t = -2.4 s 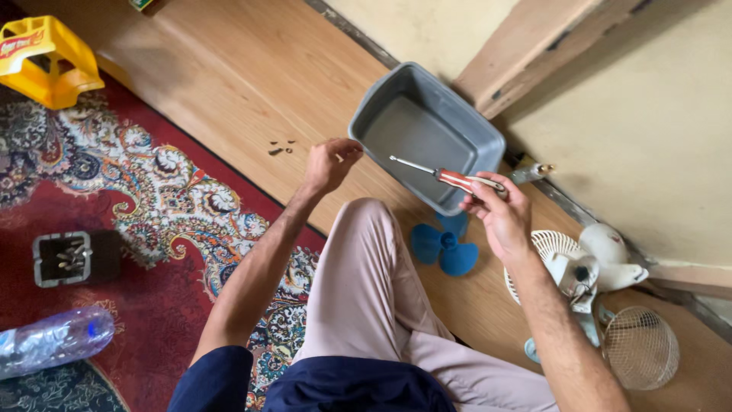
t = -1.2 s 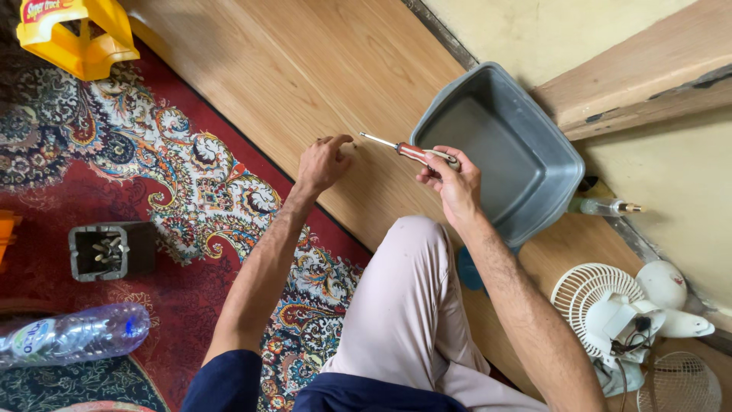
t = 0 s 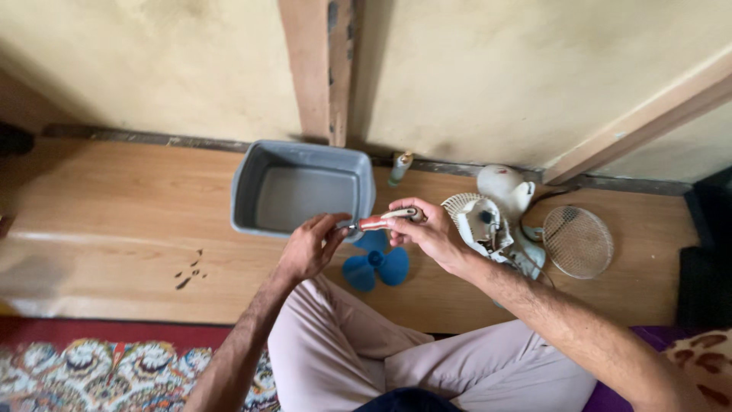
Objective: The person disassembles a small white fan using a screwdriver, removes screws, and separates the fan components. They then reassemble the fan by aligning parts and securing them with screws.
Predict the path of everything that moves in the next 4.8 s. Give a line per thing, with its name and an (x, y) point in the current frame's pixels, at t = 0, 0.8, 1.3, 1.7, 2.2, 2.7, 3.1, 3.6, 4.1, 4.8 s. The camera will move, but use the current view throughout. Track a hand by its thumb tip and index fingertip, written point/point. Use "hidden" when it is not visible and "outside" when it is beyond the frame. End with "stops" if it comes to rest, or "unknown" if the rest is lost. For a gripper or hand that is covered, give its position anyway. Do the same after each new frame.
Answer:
red and white handled screwdriver: (373, 223) (489, 225) (530, 220) (535, 221) (530, 223) (524, 224) (529, 225) (529, 226) (526, 227) (520, 224)
white fan body with rear grille: (483, 224) (483, 224) (487, 237) (478, 238) (476, 236) stops
left hand: (345, 232)/(347, 217) (465, 223)/(465, 217) (486, 231)/(494, 215) (471, 226)/(492, 212) (469, 227)/(488, 211) (466, 222)/(486, 211) (466, 221)/(484, 212) (461, 220)/(481, 213) (461, 222)/(478, 210) (465, 230)/(481, 208)
right hand: (394, 221)/(390, 210) (504, 238)/(490, 222) (535, 227)/(539, 217) (533, 222)/(542, 219) (527, 224)/(535, 222) (529, 224)/(532, 221) (538, 220)/(536, 226) (538, 220)/(536, 229) (541, 219)/(533, 229) (530, 220)/(528, 222)

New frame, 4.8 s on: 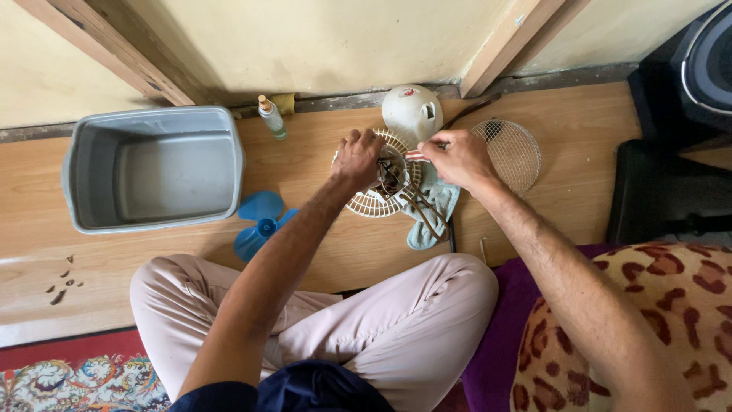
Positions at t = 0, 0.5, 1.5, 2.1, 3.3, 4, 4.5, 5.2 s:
right hand: (422, 148)/(426, 149) (413, 152)/(415, 150) (425, 145)/(426, 149) (423, 149)/(423, 167) (421, 166)/(416, 152) (412, 145)/(416, 138) (407, 158)/(412, 134) (407, 154)/(416, 128)

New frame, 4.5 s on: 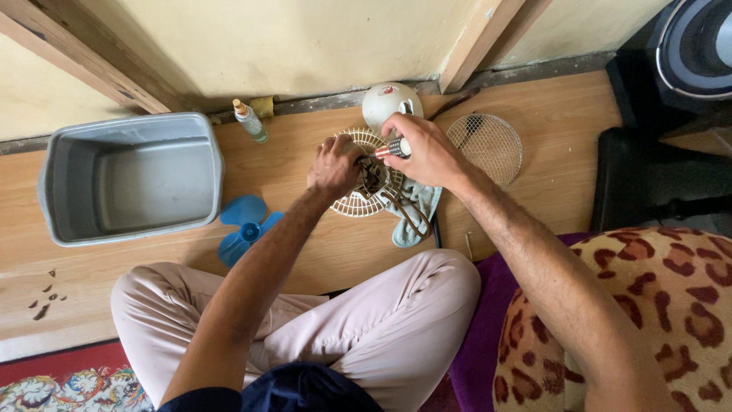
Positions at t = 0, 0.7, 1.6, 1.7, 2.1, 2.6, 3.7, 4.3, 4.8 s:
right hand: (384, 158)/(387, 134) (383, 154)/(391, 128) (388, 162)/(379, 150) (379, 166)/(380, 151) (381, 142)/(399, 136) (395, 165)/(390, 147) (398, 154)/(366, 144) (377, 153)/(379, 115) (404, 146)/(374, 134)

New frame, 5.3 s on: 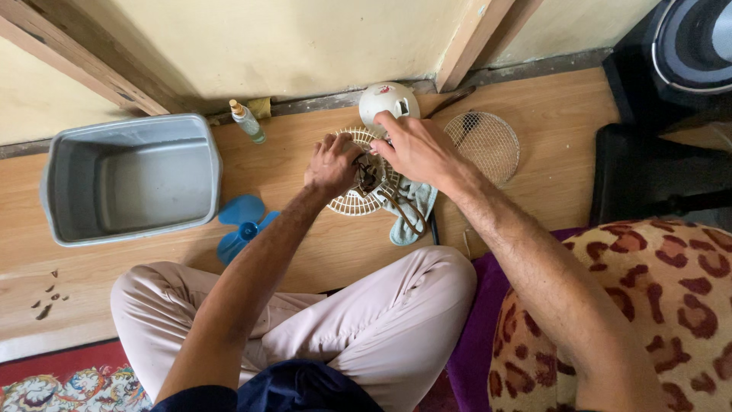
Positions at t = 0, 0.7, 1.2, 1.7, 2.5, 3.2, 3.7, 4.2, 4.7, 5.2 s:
red and white handled screwdriver: (376, 149) (372, 150) (371, 148) (372, 147) (378, 136) (384, 133) (385, 135) stops
left hand: (357, 169)/(362, 151) (356, 168)/(359, 152) (359, 165)/(362, 153) (355, 163)/(358, 150) (351, 160)/(353, 156) (341, 163)/(356, 162) (341, 170)/(348, 150) (341, 160)/(355, 150) (342, 158)/(350, 150) (339, 168)/(344, 152)
right hand: (373, 144)/(380, 121) (372, 152)/(372, 125) (374, 151)/(363, 132) (381, 153)/(362, 137) (385, 139)/(369, 121) (395, 132)/(375, 118) (397, 132)/(375, 116) (395, 136)/(372, 121) stops

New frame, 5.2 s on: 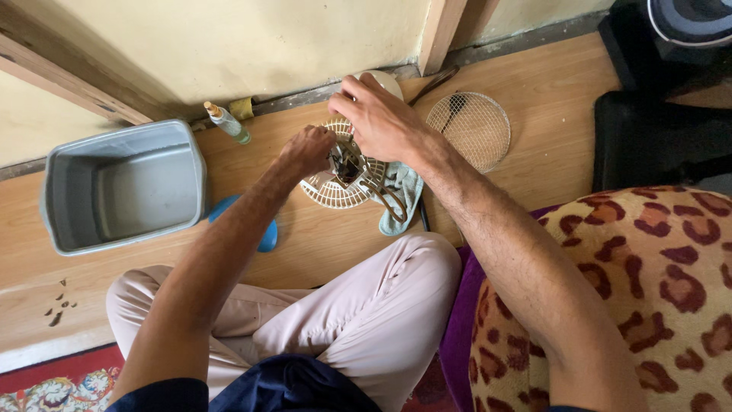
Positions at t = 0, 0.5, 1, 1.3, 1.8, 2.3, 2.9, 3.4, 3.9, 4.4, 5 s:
white plastic motor cover: (320, 177) (321, 177) (321, 180) (322, 180) (322, 177) (322, 176) (322, 178) (325, 179) (329, 174) (310, 194) (286, 219)
left hand: (324, 164)/(327, 147) (325, 170)/(324, 151) (326, 172)/(328, 148) (326, 168)/(329, 144) (330, 168)/(336, 152) (311, 165)/(330, 149) (320, 171)/(332, 148) (330, 164)/(338, 148) (324, 159)/(344, 145) (345, 177)/(357, 163) (334, 177)/(345, 144)
right hand: (365, 127)/(338, 115) (362, 130)/(336, 116) (365, 130)/(336, 120) (365, 132)/(337, 120) (369, 132)/(338, 123) (364, 141)/(337, 125) (358, 145)/(336, 129) (360, 146)/(336, 130) (362, 144)/(338, 129) (366, 140)/(344, 124) (361, 140)/(342, 123)

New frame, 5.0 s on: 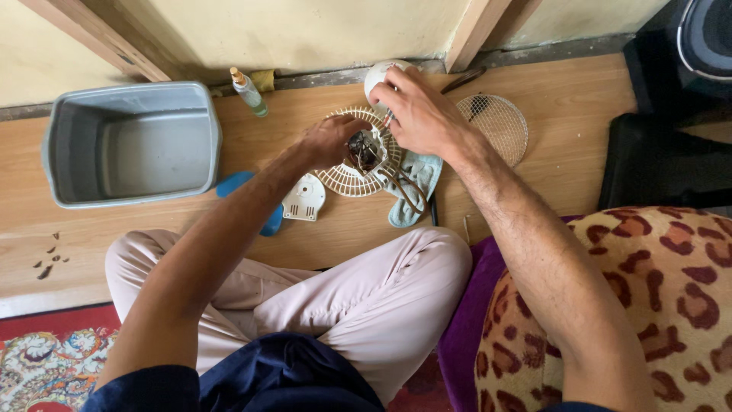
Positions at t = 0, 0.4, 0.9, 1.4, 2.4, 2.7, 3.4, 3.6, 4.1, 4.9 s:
red and white handled screwdriver: (390, 117) (378, 115) (324, 137) (285, 156) (286, 167) (285, 173) (210, 187) (166, 197) (94, 219) (79, 216)
left hand: (354, 160)/(370, 128) (318, 158)/(328, 131) (284, 195)/(280, 180) (268, 191)/(268, 191) (295, 192)/(296, 190) (288, 190)/(287, 189) (179, 201)/(171, 195) (124, 206)/(120, 203) (83, 248)/(82, 250) (85, 246)/(82, 245)
right hand: (393, 125)/(376, 105) (382, 121)/(372, 98) (339, 144)/(334, 125) (288, 160)/(299, 149) (291, 172)/(306, 166) (295, 175)/(306, 171) (227, 192)/(217, 182) (183, 201)/(173, 193) (105, 218)/(100, 213) (90, 215)/(90, 211)

